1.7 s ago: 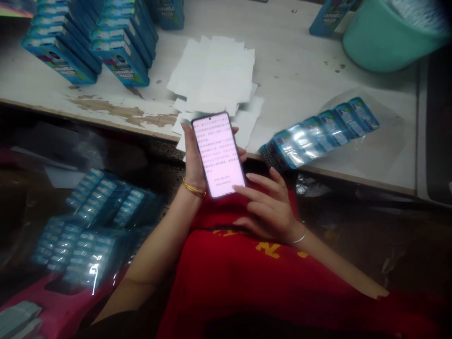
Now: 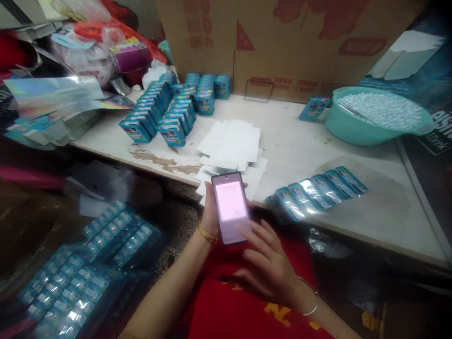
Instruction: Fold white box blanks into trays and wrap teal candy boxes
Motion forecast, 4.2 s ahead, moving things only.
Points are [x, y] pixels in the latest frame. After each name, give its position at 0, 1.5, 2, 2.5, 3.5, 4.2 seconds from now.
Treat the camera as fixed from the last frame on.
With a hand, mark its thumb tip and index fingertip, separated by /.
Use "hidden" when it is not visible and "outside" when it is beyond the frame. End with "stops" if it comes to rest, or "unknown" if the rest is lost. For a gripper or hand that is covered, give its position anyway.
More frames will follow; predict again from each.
left hand: [206, 182]/[246, 185] [210, 181]/[248, 186] [210, 181]/[250, 187] [213, 181]/[249, 188] stops
right hand: [239, 272]/[245, 261] [240, 280]/[245, 268] [247, 268]/[249, 257] [253, 258]/[256, 251] [256, 259]/[259, 260] [240, 287]/[246, 266]

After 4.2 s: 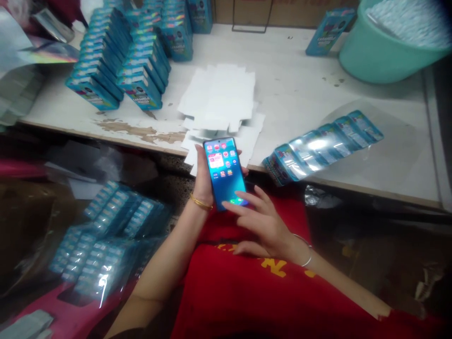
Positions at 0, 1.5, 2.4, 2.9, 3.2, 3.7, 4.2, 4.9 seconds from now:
black smartphone: [225, 173] [232, 182] [237, 186] [238, 186] stops
left hand: [197, 146]/[241, 151] [200, 152]/[252, 160] [208, 154]/[255, 162] [209, 154]/[255, 161] [210, 154]/[256, 161] [211, 154]/[256, 161] [213, 154]/[257, 161] [215, 155]/[258, 161]
right hand: [234, 253]/[240, 231] [237, 227]/[247, 216] [240, 218]/[249, 210] [241, 215]/[252, 207] [244, 213]/[255, 205] [243, 214]/[255, 206] [244, 212]/[255, 205] [239, 217]/[253, 207]

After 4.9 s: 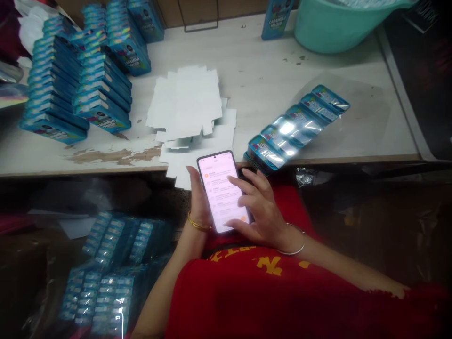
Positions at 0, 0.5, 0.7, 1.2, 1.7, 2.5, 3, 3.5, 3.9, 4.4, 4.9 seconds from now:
black smartphone: [223, 192] [224, 194] [223, 193] [223, 194] [220, 193] [219, 192] [217, 191] stops
left hand: [189, 166]/[235, 160] [189, 168]/[236, 164] [188, 168]/[235, 166] [188, 169]/[235, 164] [184, 169]/[233, 166] [182, 168]/[232, 164] [181, 168]/[228, 162] [179, 167]/[227, 162] stops
right hand: [227, 223]/[238, 210] [226, 223]/[237, 210] [226, 224]/[237, 211] [227, 224]/[239, 210] [228, 222]/[239, 210] [226, 222]/[237, 210] [227, 221]/[237, 210] [235, 213]/[241, 218] [238, 213]/[243, 221] [240, 216]/[244, 224] [229, 226]/[243, 215]

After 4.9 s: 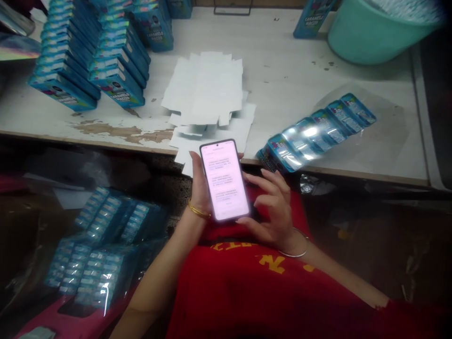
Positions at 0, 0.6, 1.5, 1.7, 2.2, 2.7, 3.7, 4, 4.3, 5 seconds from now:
right hand: [238, 218]/[255, 209] [247, 197]/[246, 205] [244, 198]/[239, 209] [244, 199]/[242, 212] [243, 199]/[242, 212] [243, 199]/[243, 214] [241, 199]/[239, 212] stops

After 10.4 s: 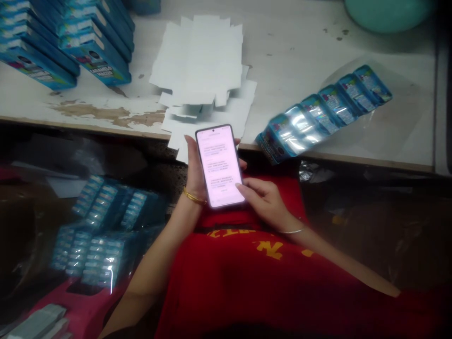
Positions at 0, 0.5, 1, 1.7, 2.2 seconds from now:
left hand: [185, 136]/[239, 139] [181, 140]/[238, 141] [174, 141]/[235, 139] stops
right hand: [239, 188]/[243, 201] [240, 183]/[237, 197] [240, 181]/[238, 200] [222, 200]/[224, 191] [235, 183]/[231, 195]

